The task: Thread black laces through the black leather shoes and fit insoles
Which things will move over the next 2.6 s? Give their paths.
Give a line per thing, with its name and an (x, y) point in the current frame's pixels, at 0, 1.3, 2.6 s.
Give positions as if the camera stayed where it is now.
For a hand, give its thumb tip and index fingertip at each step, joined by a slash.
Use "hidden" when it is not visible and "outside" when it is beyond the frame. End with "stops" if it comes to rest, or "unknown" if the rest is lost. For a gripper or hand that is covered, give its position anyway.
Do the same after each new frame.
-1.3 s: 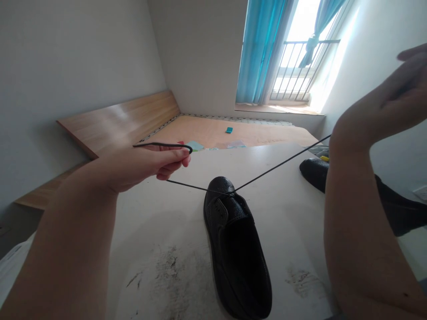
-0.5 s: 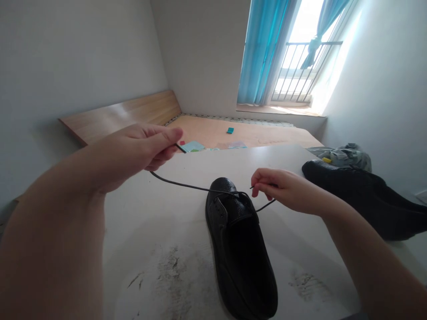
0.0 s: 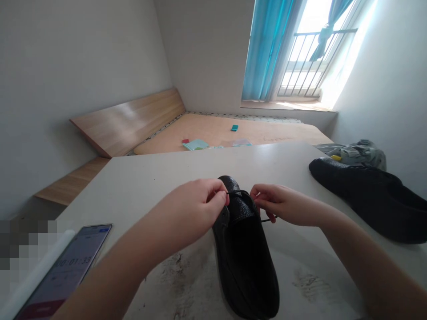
black leather shoe: (245, 247) (243, 232) (243, 242)
left hand: (224, 194)/(220, 212) (214, 208)/(225, 200) (213, 208)/(215, 209)
right hand: (251, 202)/(254, 208) (250, 200)/(244, 200) (252, 206)/(249, 208)

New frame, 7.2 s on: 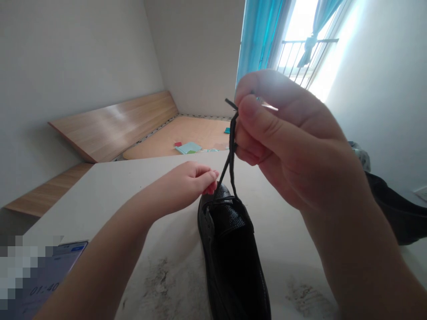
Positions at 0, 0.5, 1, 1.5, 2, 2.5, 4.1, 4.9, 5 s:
black leather shoe: (232, 253) (238, 261) (235, 259) (235, 259) (234, 256) (236, 259) (233, 247) stops
black shoelace: (231, 158) (216, 153) (213, 160) (234, 159) (243, 189) (267, 191) (221, 205) (228, 199) (228, 198)
left hand: (219, 177)/(215, 196) (235, 213)/(233, 220) (246, 196)/(241, 214) (245, 172)/(246, 197) (242, 159)/(235, 188) (253, 153)/(244, 201) (163, 175)/(164, 197) (204, 221)/(207, 219) (205, 222)/(208, 219)
right hand: (238, 94)/(239, 106) (241, 76)/(245, 103) (236, 98)/(243, 107) (259, 80)/(260, 97) (234, 227)/(220, 194) (227, 235)/(217, 190) (259, 178)/(261, 192) (247, 208)/(248, 216) (247, 209)/(248, 218)

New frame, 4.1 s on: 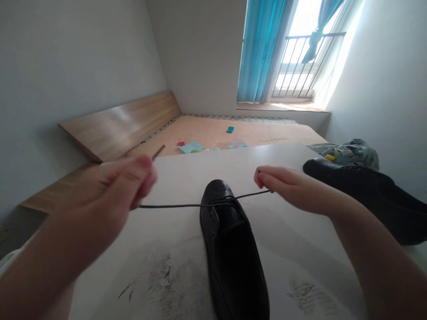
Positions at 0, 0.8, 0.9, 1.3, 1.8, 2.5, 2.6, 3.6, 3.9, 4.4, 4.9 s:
black leather shoe: (234, 251) (234, 251) (234, 251) (234, 242) (234, 245) (236, 248) (235, 249) (235, 252) (234, 257) stops
black shoelace: (222, 202) (229, 197) (229, 196) (226, 198) (225, 200) (223, 200) (223, 201) (227, 201) (229, 200) (224, 196) (235, 203)
left hand: (165, 172)/(166, 194) (206, 218)/(209, 216) (206, 219)/(209, 216) (206, 219)/(207, 218) (207, 219)/(216, 207) (218, 227)/(217, 215) (212, 225)/(216, 215) (207, 220)/(212, 224) (203, 212)/(208, 213) (215, 172)/(218, 171) (219, 199)/(221, 207)
right hand: (260, 176)/(262, 190) (248, 205)/(249, 214) (248, 207)/(249, 215) (246, 208)/(242, 208) (242, 212)/(233, 211) (239, 213)/(233, 210) (245, 213)/(234, 210) (246, 209)/(246, 214) (251, 197)/(252, 203) (233, 202)/(240, 207) (247, 194)/(253, 202)

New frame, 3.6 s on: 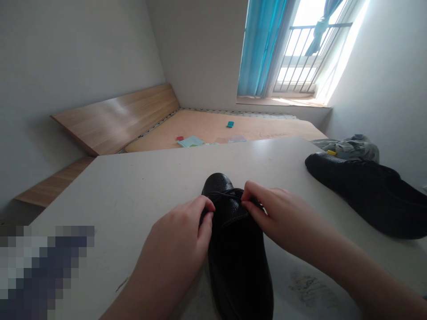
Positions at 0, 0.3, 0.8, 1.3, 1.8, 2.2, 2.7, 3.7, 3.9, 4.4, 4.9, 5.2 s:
black shoelace: (229, 194) (232, 192) (231, 183) (237, 196) (241, 201) (244, 200) (235, 210) (250, 185) (252, 187) (244, 189) (253, 163) (253, 171)
left hand: (208, 214)/(212, 217) (204, 204)/(210, 206) (222, 154)/(225, 152) (221, 192)/(223, 199) (231, 194)/(234, 203) (222, 185)/(222, 191) (252, 149)/(251, 156) (222, 199)/(232, 201) (232, 199)/(237, 206) (223, 198)/(230, 203) (246, 207)/(250, 231) (247, 189)/(254, 211)
right hand: (248, 202)/(248, 207) (255, 189)/(257, 195) (240, 191)/(248, 196) (250, 186)/(255, 195) (259, 182)/(259, 191) (270, 174)/(274, 182) (232, 195)/(235, 212) (251, 187)/(243, 202) (252, 188)/(245, 203) (259, 172)/(252, 184) (249, 167)/(238, 179) (262, 152)/(254, 160)

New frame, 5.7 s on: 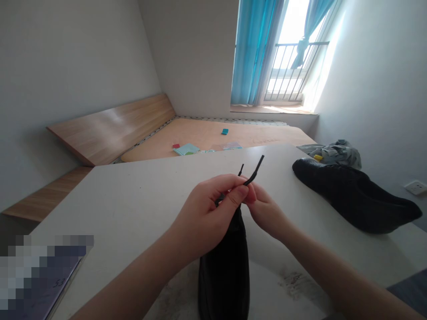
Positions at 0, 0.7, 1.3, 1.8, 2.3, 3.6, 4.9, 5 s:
black leather shoe: (225, 256) (225, 256) (225, 256) (225, 256) (222, 238) (221, 241) (219, 246) (219, 246)
black shoelace: (249, 180) (243, 191) (240, 164) (238, 200) (226, 204) stops
left hand: (248, 186)/(253, 204) (245, 179)/(257, 191) (241, 185)/(247, 186) (225, 188)/(226, 195) (222, 202)/(216, 211) (218, 209)/(216, 217) (216, 202)/(217, 205) (217, 203)/(218, 207)
right hand: (233, 185)/(237, 197) (260, 173)/(253, 179) (234, 166)/(232, 180) (236, 186)/(229, 190) (231, 201)/(238, 211) (240, 209)/(246, 214) (234, 210)/(244, 215) (235, 210)/(244, 216)

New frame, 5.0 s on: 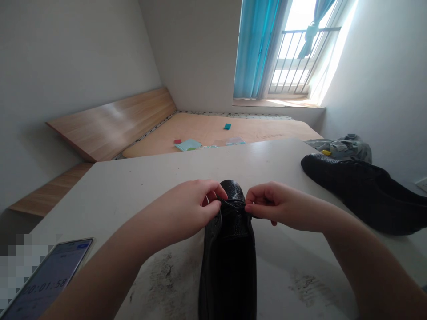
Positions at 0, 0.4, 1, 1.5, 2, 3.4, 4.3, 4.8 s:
black leather shoe: (228, 250) (228, 250) (228, 252) (230, 254) (226, 257) (261, 265) (252, 257) (252, 257)
black shoelace: (235, 205) (240, 208) (241, 202) (259, 204) (253, 205) (239, 189) (241, 182) (242, 184)
left hand: (224, 203)/(225, 207) (228, 217)/(230, 218) (225, 207)/(226, 210) (240, 226)/(242, 210) (242, 230)/(240, 209) (229, 228)/(241, 224) (246, 211)/(236, 226) (248, 192)/(244, 186)
right hand: (244, 211)/(254, 217) (250, 212)/(253, 215) (244, 200)/(249, 207) (264, 148)/(277, 163) (221, 123)/(271, 149) (221, 118)/(245, 137) (219, 121)/(234, 140) (241, 99)/(248, 128)

